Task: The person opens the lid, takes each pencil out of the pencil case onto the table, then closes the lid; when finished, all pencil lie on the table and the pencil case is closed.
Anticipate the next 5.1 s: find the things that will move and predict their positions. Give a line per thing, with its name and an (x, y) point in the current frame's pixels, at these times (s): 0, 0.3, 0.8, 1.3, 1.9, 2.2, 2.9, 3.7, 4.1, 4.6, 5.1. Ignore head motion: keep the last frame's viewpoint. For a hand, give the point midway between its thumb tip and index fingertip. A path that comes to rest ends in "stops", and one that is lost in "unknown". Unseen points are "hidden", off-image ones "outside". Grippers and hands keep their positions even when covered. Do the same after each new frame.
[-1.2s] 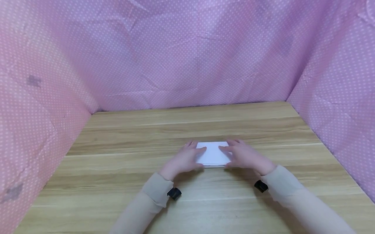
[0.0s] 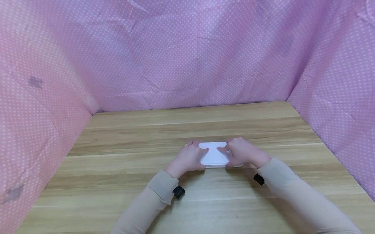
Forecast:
white plastic pencil case: (213, 154) (214, 154) (213, 154) (212, 154) (213, 154) (213, 154) (213, 153) (214, 149) (213, 146) stops
left hand: (206, 159) (206, 158) (206, 158) (205, 158) (199, 156) (199, 154) (200, 152) (199, 153) stops
right hand: (221, 159) (222, 158) (222, 159) (222, 158) (224, 153) (224, 151) (223, 141) (226, 132) (223, 131) (218, 134) unknown

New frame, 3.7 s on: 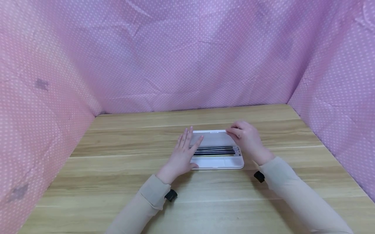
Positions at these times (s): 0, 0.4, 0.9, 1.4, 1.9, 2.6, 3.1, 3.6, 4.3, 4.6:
right hand: (226, 133) (224, 133) (219, 135) unknown

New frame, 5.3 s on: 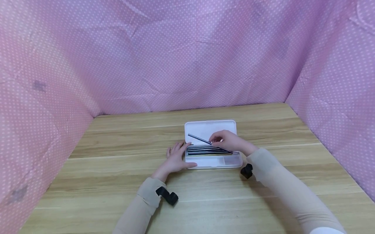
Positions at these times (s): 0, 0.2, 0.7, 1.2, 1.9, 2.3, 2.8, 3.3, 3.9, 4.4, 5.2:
dark striped pencil: (210, 143) (214, 140) (222, 143) (233, 143) (246, 140) (249, 141) (249, 146) (248, 147) (248, 148) (248, 148) (248, 144)
right hand: (210, 145) (212, 140) (220, 140) (231, 139) (245, 137) (246, 139) (246, 143) (246, 144) (245, 144) (246, 143) (229, 138)

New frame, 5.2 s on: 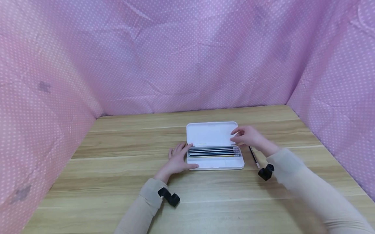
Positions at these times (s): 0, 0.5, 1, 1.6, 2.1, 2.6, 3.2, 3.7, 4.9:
dark striped pencil: hidden hidden hidden hidden (213, 154) (213, 151) (214, 144) (224, 138) (252, 139)
right hand: (230, 139) (216, 146) (211, 155) (211, 157) (211, 157) (211, 154) (212, 146) (222, 139) (250, 136)

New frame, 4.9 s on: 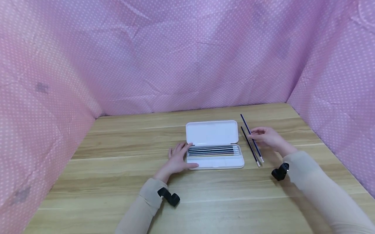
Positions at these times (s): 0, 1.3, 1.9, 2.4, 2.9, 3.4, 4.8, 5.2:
dark striped pencil: (252, 138) (256, 146) (254, 147) stops
right hand: (250, 135) (253, 144) (252, 144) (252, 144) (252, 143) (244, 136) (208, 152) (208, 155)

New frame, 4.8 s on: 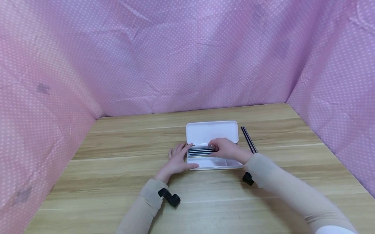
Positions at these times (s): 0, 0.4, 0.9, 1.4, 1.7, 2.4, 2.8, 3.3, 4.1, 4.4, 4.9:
yellow wooden pencil: (210, 157) (210, 157) (210, 157) (212, 156) (213, 156) (213, 154) (214, 153) (217, 150) (240, 132) (248, 131) (260, 134)
right hand: (208, 153) (209, 156) (209, 158) (210, 159) (210, 159) (210, 158) (210, 154) (214, 150) (238, 129) (245, 129) (257, 132)

